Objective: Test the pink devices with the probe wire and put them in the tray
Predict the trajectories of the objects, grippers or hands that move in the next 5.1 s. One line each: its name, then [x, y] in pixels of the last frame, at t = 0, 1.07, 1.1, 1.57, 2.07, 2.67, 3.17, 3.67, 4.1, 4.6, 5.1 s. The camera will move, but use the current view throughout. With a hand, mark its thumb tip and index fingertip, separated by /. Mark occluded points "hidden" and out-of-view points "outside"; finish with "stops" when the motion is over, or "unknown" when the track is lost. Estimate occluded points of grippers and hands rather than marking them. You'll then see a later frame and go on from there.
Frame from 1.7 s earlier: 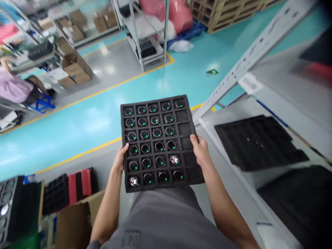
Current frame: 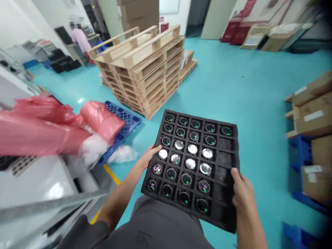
black foam tray of round devices: [193, 166] [219, 35] [219, 41] [222, 19] [227, 0] [214, 1] outside [180, 2] [165, 4] [149, 7] [136, 12]
left hand: [163, 144]/[164, 144] [204, 35]/[203, 39] [205, 33]/[204, 38] [211, 17]/[209, 21] [216, 3]/[215, 7] [208, 1]/[206, 5] outside/[196, 0] [177, 2]/[176, 5] [161, 5]/[161, 6] [146, 8]/[146, 10] [133, 12]/[133, 13]

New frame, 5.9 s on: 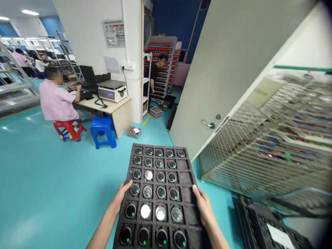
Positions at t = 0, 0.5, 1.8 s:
black foam tray of round devices: [160, 194] [161, 124] [158, 97]
left hand: [134, 179]/[136, 178] [150, 115]/[151, 117] [152, 94]/[153, 96]
right hand: [191, 183]/[187, 187] [177, 123]/[176, 128] [167, 95]/[166, 99]

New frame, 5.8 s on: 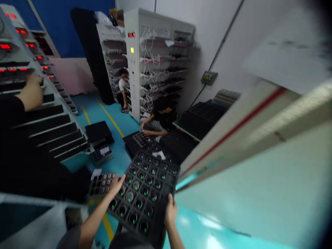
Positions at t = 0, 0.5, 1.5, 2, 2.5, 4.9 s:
black foam tray of round devices: [145, 194] outside hidden outside outside outside
left hand: [125, 175]/[124, 181] [156, 232]/[152, 239] outside outside outside outside
right hand: [173, 197]/[167, 199] outside unknown

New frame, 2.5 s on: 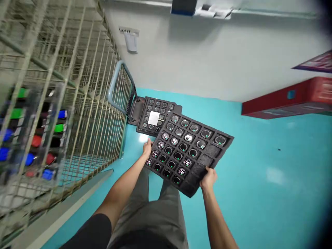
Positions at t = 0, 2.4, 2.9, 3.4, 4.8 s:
black foam tray of round devices: [186, 150] [165, 125] [149, 175] hidden hidden
white paper slip: [154, 118] [128, 124] outside hidden hidden
left hand: [155, 138]/[153, 139] [130, 132]/[130, 133] outside unknown
right hand: [211, 165]/[207, 167] [182, 137]/[180, 138] [133, 232]/[133, 229] unknown

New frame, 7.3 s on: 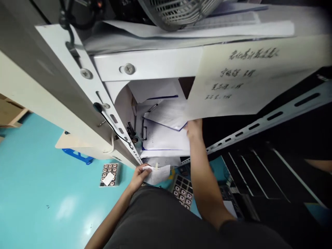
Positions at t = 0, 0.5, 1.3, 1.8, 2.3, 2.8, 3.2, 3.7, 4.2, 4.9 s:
white paper slip: [158, 174] [153, 185] [157, 190] [165, 196] [155, 195] [154, 190] [168, 172] [171, 140] [167, 140] [167, 141]
blue clipboard with forms: [168, 114] [172, 135] stops
gray pen: hidden hidden [172, 119] [189, 169] [208, 155] [186, 159] [181, 165] [183, 130] [176, 131] [177, 134]
left hand: [151, 169]/[150, 172] [143, 175]/[143, 179] [152, 168]/[156, 171] [182, 168]/[176, 177] [163, 165]/[160, 170] [149, 164]/[150, 168] [152, 159]/[151, 159] [162, 138]/[161, 139] stops
right hand: [182, 120]/[183, 119] [160, 145]/[157, 145] [172, 123]/[168, 124] [193, 175]/[192, 171] [213, 148]/[206, 152] [180, 162]/[179, 157] [175, 171]/[177, 171] [179, 134]/[184, 138] [171, 128]/[168, 136] [168, 136]/[170, 141]

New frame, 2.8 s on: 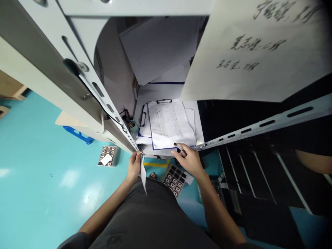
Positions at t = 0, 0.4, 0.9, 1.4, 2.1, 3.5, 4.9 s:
white paper slip: [143, 174] [159, 159] [168, 128] [164, 128] [164, 129] [163, 130] [164, 125]
gray pen: [180, 149] [173, 154] [182, 119] [174, 120] [175, 123] [174, 123] [200, 128]
left hand: [141, 150]/[142, 154] [145, 145]/[144, 145] [159, 125]/[157, 126] [158, 125]/[156, 125] [159, 125]/[156, 125] [159, 125]/[156, 125] [154, 126]/[153, 129]
right hand: [173, 151]/[174, 147] [166, 159]/[168, 160] [177, 123]/[182, 127] [169, 116]/[166, 124] [166, 124]/[167, 129] [164, 124]/[166, 130] [195, 120]/[192, 117]

